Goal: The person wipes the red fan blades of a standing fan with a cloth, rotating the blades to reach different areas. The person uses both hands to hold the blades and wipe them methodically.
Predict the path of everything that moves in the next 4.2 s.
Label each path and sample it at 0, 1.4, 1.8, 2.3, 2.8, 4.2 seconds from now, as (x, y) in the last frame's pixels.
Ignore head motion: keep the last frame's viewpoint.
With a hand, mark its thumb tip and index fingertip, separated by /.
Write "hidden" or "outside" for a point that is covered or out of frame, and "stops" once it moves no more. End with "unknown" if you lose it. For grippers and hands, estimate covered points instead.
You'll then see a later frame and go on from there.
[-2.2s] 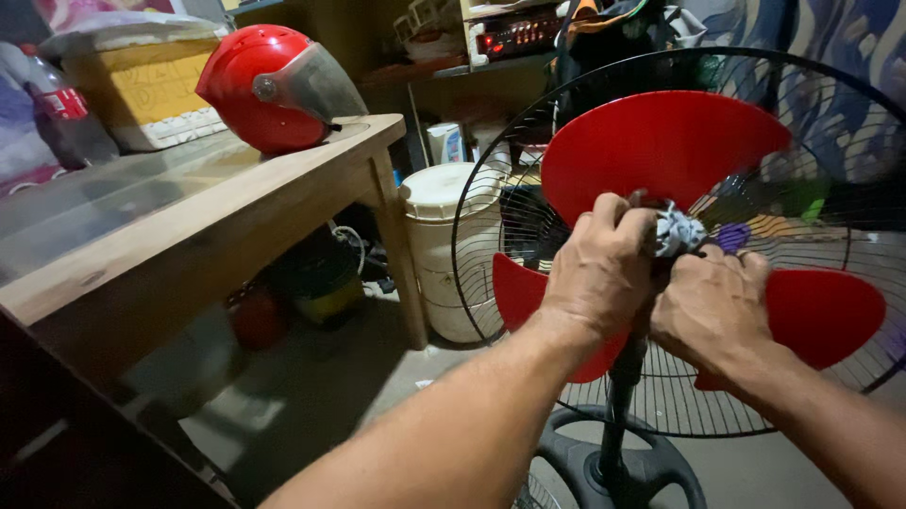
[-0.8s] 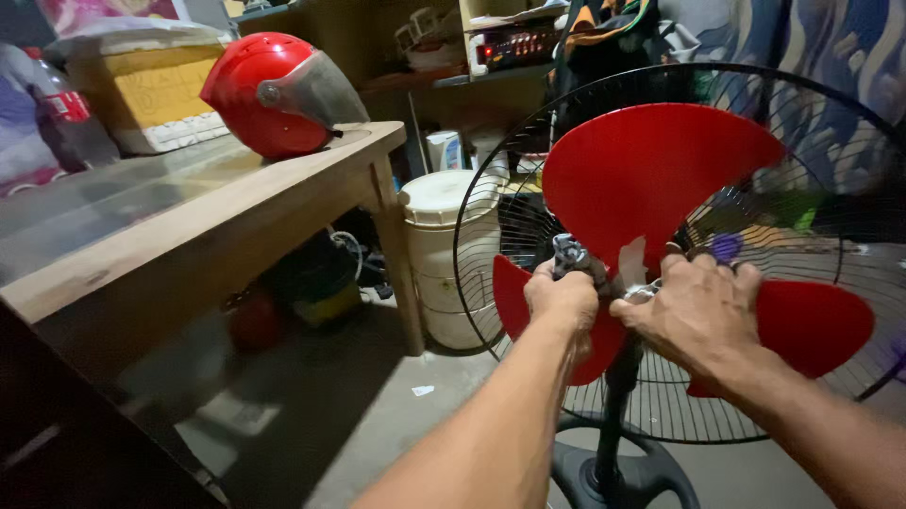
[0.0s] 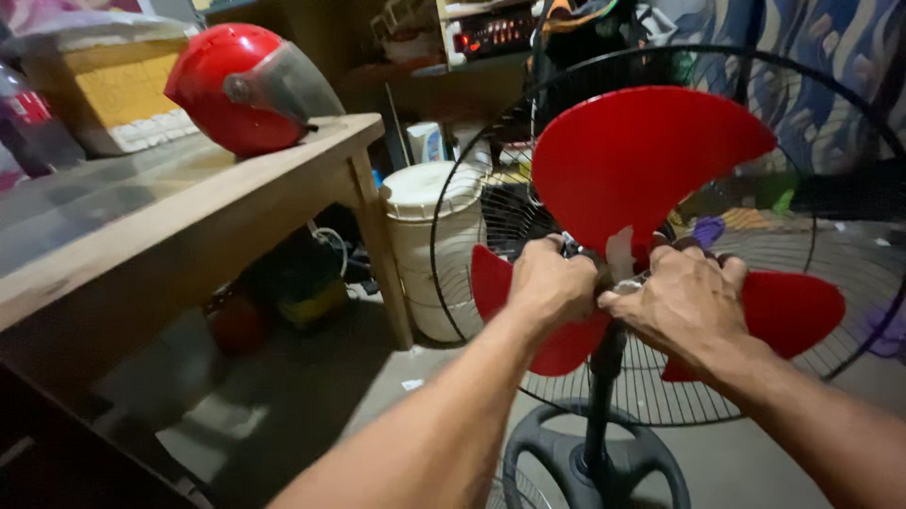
red three-blade fan rotor: (623, 276) (623, 276) (624, 270) (617, 271) (621, 276) (641, 285)
crumpled blue-grey cloth: (573, 249) (642, 205) (632, 204) (630, 222) (701, 138) (727, 106)
left hand: (581, 262)/(583, 254) (635, 238)/(632, 222) (624, 227)/(617, 209) (624, 223)/(631, 210) (693, 150)/(711, 151) (719, 127)/(695, 109)
right hand: (606, 299)/(655, 280) (606, 299)/(635, 269) (608, 302)/(639, 269) (599, 299)/(641, 264) (580, 294)/(626, 245) (591, 303)/(602, 255)

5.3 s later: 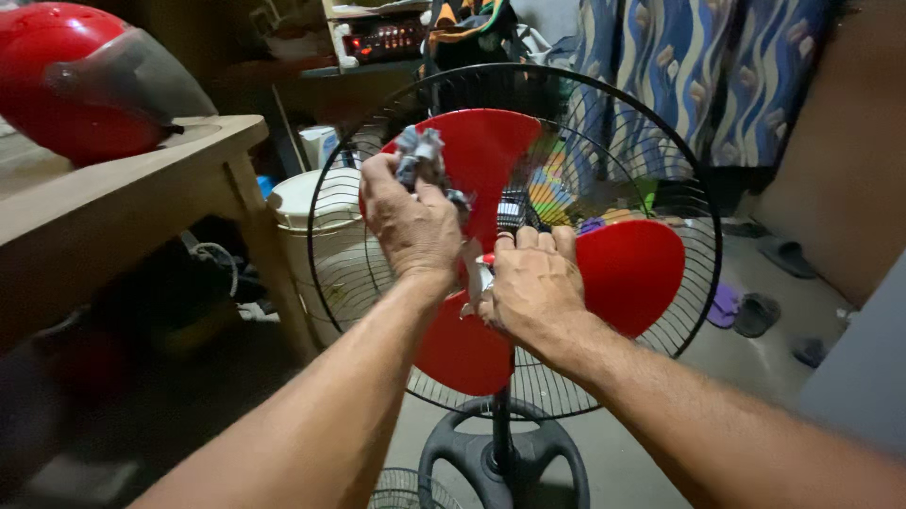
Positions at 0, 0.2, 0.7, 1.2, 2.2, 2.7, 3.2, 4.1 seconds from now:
crumpled blue-grey cloth: (422, 158) (482, 137) (433, 119) (467, 135) (485, 219) (500, 227) (541, 250) (533, 262)
left hand: (421, 176)/(400, 160) (474, 165)/(461, 127) (429, 147)/(408, 110) (455, 164)/(453, 125) (488, 240)/(472, 250) (503, 237)/(492, 249) (520, 272)/(459, 239) (516, 244)/(462, 270)
right hand: (486, 304)/(513, 261) (487, 297)/(505, 265) (469, 302)/(508, 255) (481, 275)/(508, 256) (475, 299)/(568, 194) (499, 265)/(500, 231) (533, 263)/(550, 227) (528, 278)/(538, 237)

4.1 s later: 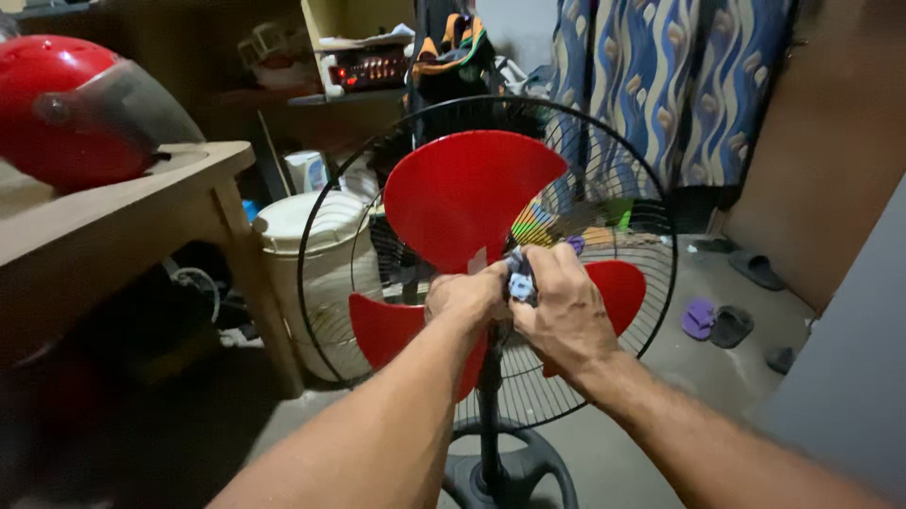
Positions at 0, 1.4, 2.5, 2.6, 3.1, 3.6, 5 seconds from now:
crumpled blue-grey cloth: (520, 279) (529, 269) (579, 193) (549, 212) (581, 182) (524, 241) (547, 213)
left hand: (503, 263)/(452, 287) (508, 248)/(506, 269) (500, 249)/(510, 276) (496, 249)/(506, 277) (492, 252)/(507, 276) (465, 282)/(447, 334) (481, 267)/(481, 270)
right hand: (515, 294)/(524, 255) (535, 293)/(536, 280) (574, 200)/(591, 188) (551, 230)/(560, 212) (585, 183)/(602, 171) (520, 248)/(533, 227) (541, 220)/(560, 204)

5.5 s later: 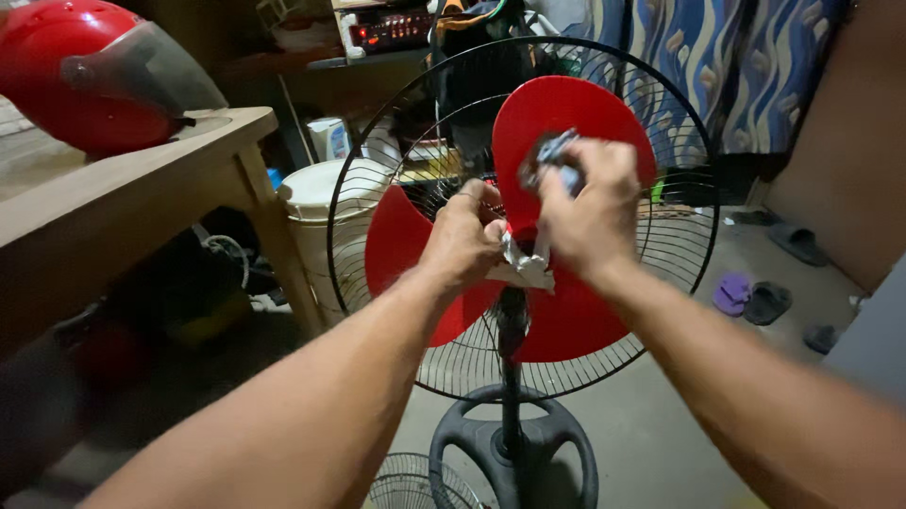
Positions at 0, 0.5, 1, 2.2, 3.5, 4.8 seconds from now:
crumpled blue-grey cloth: (552, 161) (567, 155) (489, 166) (569, 122) (558, 144) (504, 206)
left hand: (502, 221)/(499, 209) (515, 241)/(501, 232) (549, 263)/(476, 229) (548, 279)/(474, 233) (551, 271)/(471, 222) (525, 274)/(472, 226)
right hand: (549, 174)/(564, 157) (557, 164)/(577, 149) (500, 185)/(494, 164) (569, 132)/(591, 96) (558, 156)/(577, 133) (519, 219)/(510, 190)

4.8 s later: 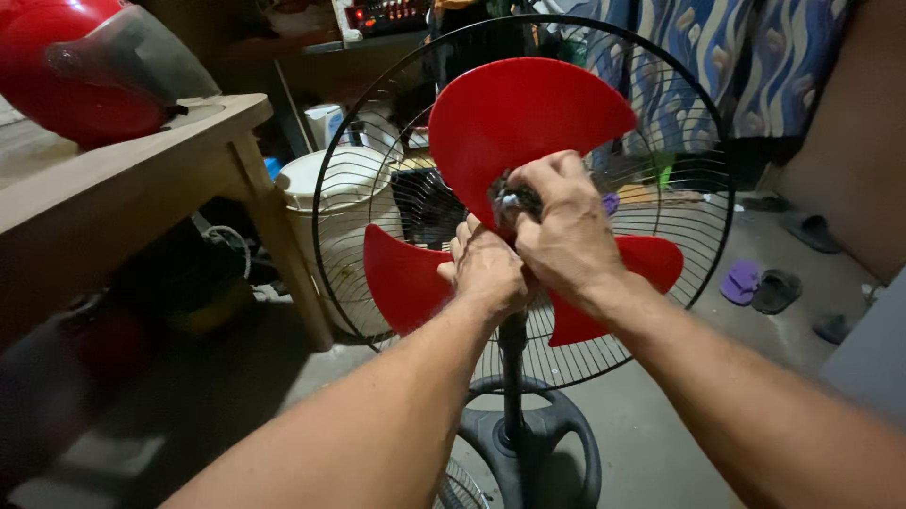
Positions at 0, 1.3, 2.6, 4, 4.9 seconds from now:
crumpled blue-grey cloth: (512, 201) (604, 231) (591, 269) (628, 239) (548, 227)
left hand: (534, 270)/(479, 221) (554, 269)/(480, 218) (568, 256)/(489, 232) (567, 249)/(474, 230) (552, 256)/(468, 221)
right hand: (529, 214)/(519, 184) (609, 257)/(614, 224) (584, 282)/(603, 270) (621, 241)/(653, 218) (568, 249)/(565, 225)

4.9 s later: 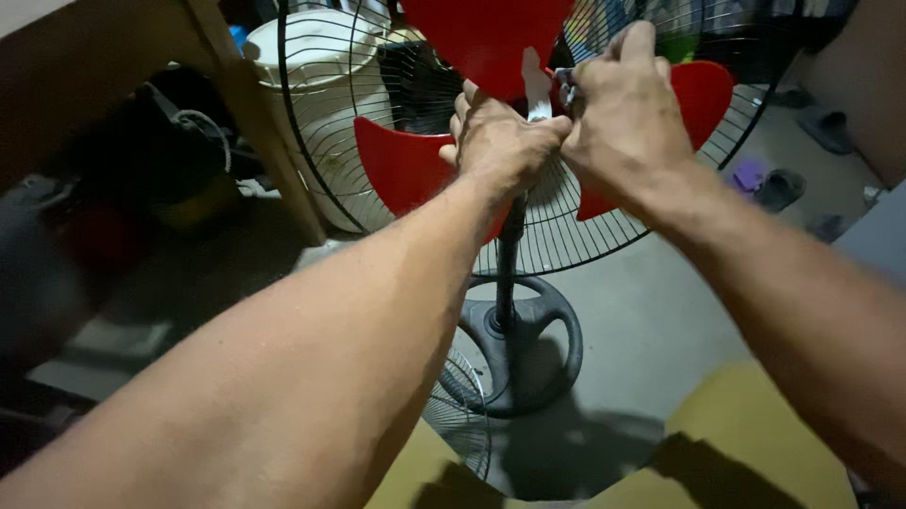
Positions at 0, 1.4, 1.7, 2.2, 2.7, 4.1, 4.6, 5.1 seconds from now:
red three-blade fan rotor: (532, 116) (527, 128) (525, 129) (525, 129) (525, 125) (522, 129) stops
crumpled blue-grey cloth: (568, 88) (572, 57) (553, 71) (562, 109) (606, 96) (581, 137) (630, 118) (584, 124)
left hand: (569, 128)/(471, 83) (563, 132)/(476, 77) (565, 124)/(472, 94) (565, 154)/(495, 82) (563, 159)/(493, 73) (556, 158)/(492, 80) (553, 155)/(488, 64) (551, 161)/(490, 74)
right hand: (589, 117)/(588, 86) (588, 77)/(590, 32) (559, 87)/(568, 51) (571, 109)/(564, 129) (634, 107)/(635, 120) (584, 172)/(592, 146) (621, 165)/(628, 135) (591, 164)/(580, 149)

